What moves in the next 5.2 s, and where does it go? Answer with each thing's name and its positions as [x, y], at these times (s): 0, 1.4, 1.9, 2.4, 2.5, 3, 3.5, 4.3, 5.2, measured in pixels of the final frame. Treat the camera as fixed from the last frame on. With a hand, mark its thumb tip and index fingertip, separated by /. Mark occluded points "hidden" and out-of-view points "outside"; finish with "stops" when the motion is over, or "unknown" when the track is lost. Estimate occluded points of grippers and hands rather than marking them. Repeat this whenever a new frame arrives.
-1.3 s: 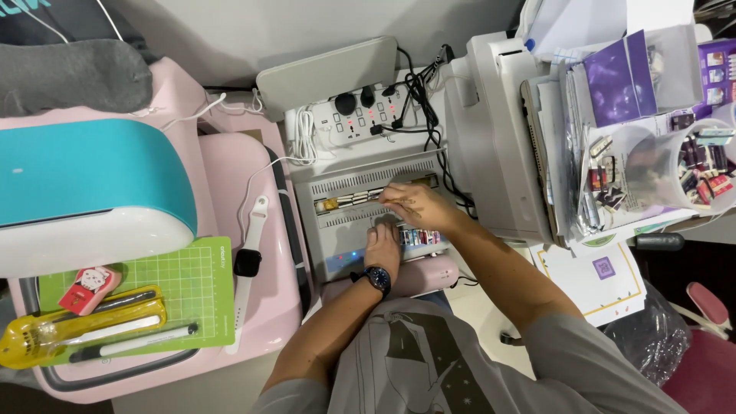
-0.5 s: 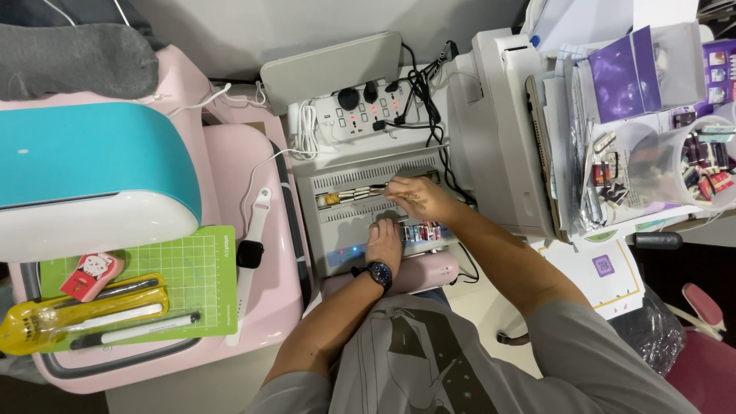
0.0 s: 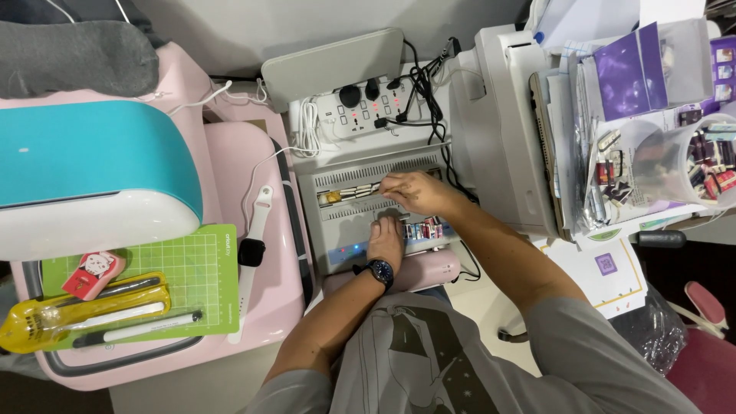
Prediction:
pair of wooden chopsticks: [405, 187] [409, 175] [419, 168] [422, 170] [423, 170] [425, 170] [427, 170] [433, 183] [692, 293]
left hand: [396, 232]/[395, 223] [396, 233]/[395, 224] [395, 230]/[394, 221] [392, 231]/[392, 219] [391, 231]/[392, 217] [405, 218]/[380, 198] [406, 209]/[380, 186] [411, 232]/[396, 210] [421, 244]/[417, 233]
right hand: [383, 190]/[388, 195] [399, 176]/[394, 175] [409, 163]/[407, 164] [412, 166]/[409, 166] [411, 166]/[409, 166] [416, 165]/[413, 166] [416, 166]/[413, 167] [418, 179]/[415, 177] [700, 302]/[652, 309]

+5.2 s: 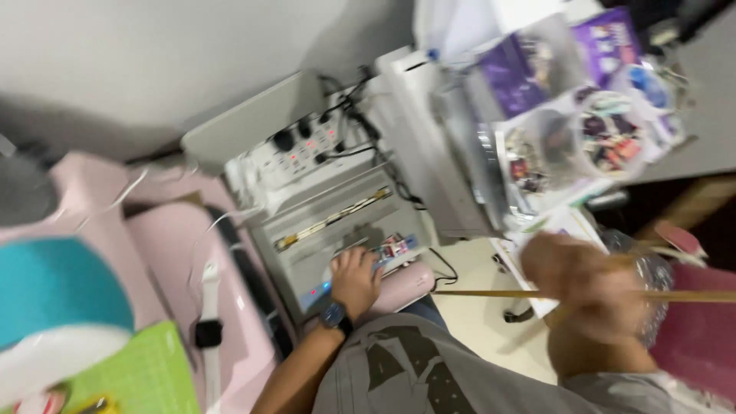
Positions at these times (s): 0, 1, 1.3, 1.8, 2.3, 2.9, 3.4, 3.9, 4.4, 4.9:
pair of wooden chopsticks: [598, 290] [664, 107] [520, 155] [389, 198] [387, 193] [386, 195] [386, 197] [375, 206] [354, 210] [352, 211]
left hand: [383, 270]/[377, 259] [381, 280]/[377, 267] [367, 276]/[360, 266] [363, 274]/[355, 265] [359, 278]/[352, 271] [360, 278]/[353, 269] [362, 275]/[355, 267] [377, 275]/[358, 242] [365, 261]/[359, 241] [366, 263]/[360, 243]
right hand: [606, 298]/[570, 312] [628, 98]/[640, 92] [631, 278]/[608, 246] [393, 211]/[396, 205] [397, 198]/[392, 193] [390, 198]/[384, 194] [386, 202]/[379, 195] [366, 212]/[358, 207] [344, 213]/[339, 214] [343, 216]/[342, 218]

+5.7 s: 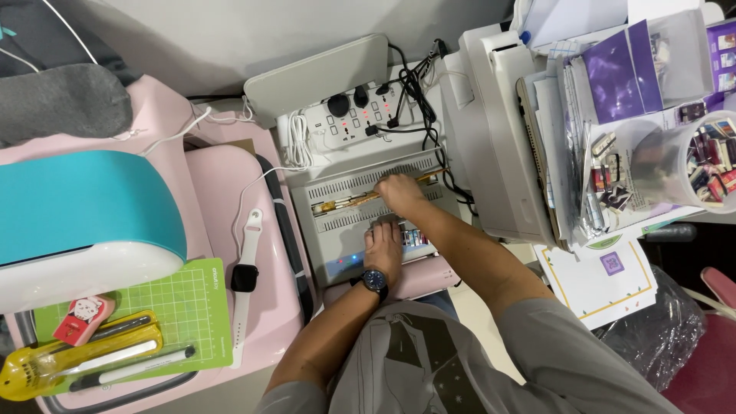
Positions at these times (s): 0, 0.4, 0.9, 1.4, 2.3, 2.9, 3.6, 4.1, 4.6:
pair of wooden chopsticks: [392, 189] [398, 193] [403, 191] [398, 196] [397, 197] [417, 196] [594, 297] outside outside
miniature book: hidden hidden hidden hidden hidden hidden [479, 218] outside hidden
left hand: [395, 242]/[393, 223] [395, 241]/[394, 222] [395, 240]/[394, 222] [396, 240]/[395, 222] [397, 240]/[396, 223] [394, 241]/[394, 220] [403, 262]/[395, 219] [413, 255]/[404, 214] [447, 252]/[441, 226]
right hand: [384, 193]/[384, 197] [382, 195]/[381, 199] [392, 194]/[382, 196] [386, 199]/[375, 200] [383, 200]/[374, 200] [411, 191]/[394, 184] [591, 292]/[571, 273] outside outside

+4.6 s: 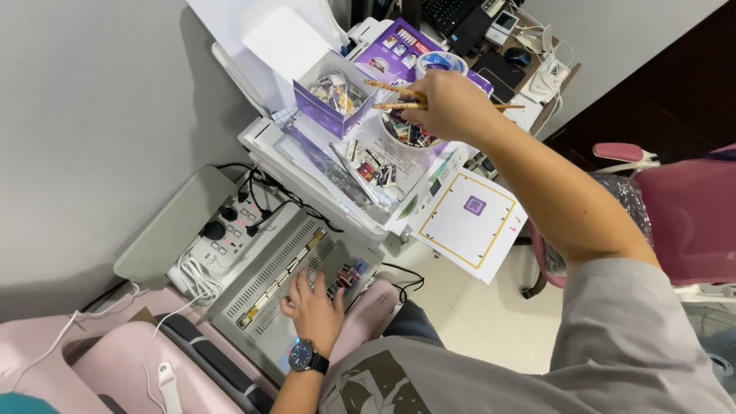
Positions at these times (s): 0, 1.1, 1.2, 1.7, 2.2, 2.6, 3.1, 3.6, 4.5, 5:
pair of wooden chopsticks: [437, 100] [301, 270] [292, 264] [307, 254] [306, 257] [305, 254] [287, 258] [340, 296] [575, 226] [611, 194]
left hand: [341, 291]/[323, 275] [329, 317]/[307, 289] [324, 317]/[307, 290] [317, 314]/[304, 290] [321, 316]/[309, 293] [321, 312]/[309, 292] [319, 307]/[308, 289] [336, 310]/[316, 279] [404, 117]/[404, 109] [416, 99]/[434, 105]
right hand: [404, 111]/[416, 114] [296, 281]/[302, 279] [296, 268]/[294, 267] [292, 264]/[289, 265] [292, 267]/[291, 269] [294, 265]/[300, 267] [278, 262]/[275, 268] [350, 320]/[351, 307] [562, 226]/[553, 215] [623, 178]/[602, 183]

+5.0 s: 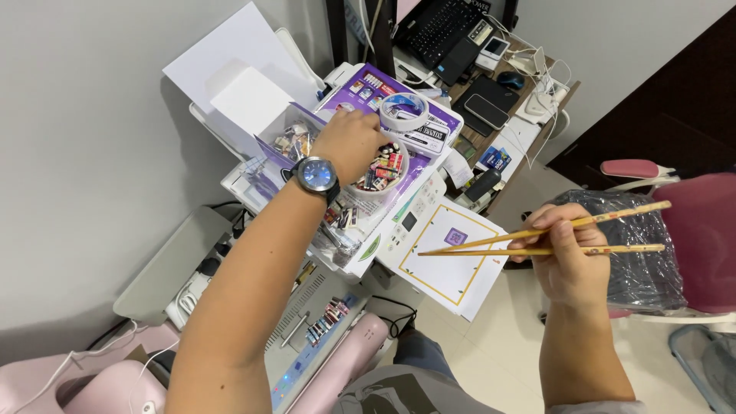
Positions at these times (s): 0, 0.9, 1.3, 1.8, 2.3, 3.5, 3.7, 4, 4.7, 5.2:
pair of wooden chopsticks: [550, 238] [317, 320] [279, 317] [282, 283] [296, 280] [266, 282] [271, 285] [297, 289] [269, 296] [286, 279]
miniature book with dark cover: hidden [281, 333] [249, 350] hidden hidden hidden hidden hidden hidden hidden
left hand: [372, 141]/[393, 144] [259, 362]/[272, 342] [235, 366]/[228, 361] [303, 353]/[287, 330] [299, 359]/[288, 328] [298, 353]/[290, 328] [297, 353]/[292, 329] [299, 350]/[294, 329] [300, 347]/[295, 327] [299, 344]/[295, 327]
right hand: [561, 221]/[540, 226] [302, 324]/[296, 329] [262, 344]/[262, 336] [287, 283]/[285, 279] [287, 284]/[284, 286] [256, 282]/[261, 288] [274, 287]/[275, 291] [291, 297]/[283, 296] [266, 303]/[265, 295] [273, 294]/[278, 289]

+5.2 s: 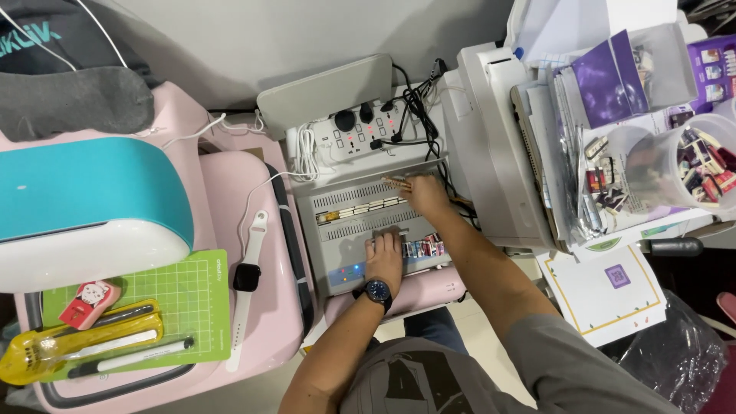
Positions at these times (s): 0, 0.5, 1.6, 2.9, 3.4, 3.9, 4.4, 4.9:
pair of wooden chopsticks: [423, 191] [424, 191] [412, 189] [420, 213] stops
right hand: [403, 195]/[407, 193] [402, 199]/[412, 193] [410, 191]/[410, 189] [406, 216]/[392, 204] [402, 213]/[388, 204] [406, 217]/[394, 207] [407, 218]/[393, 208] [405, 217]/[388, 206]

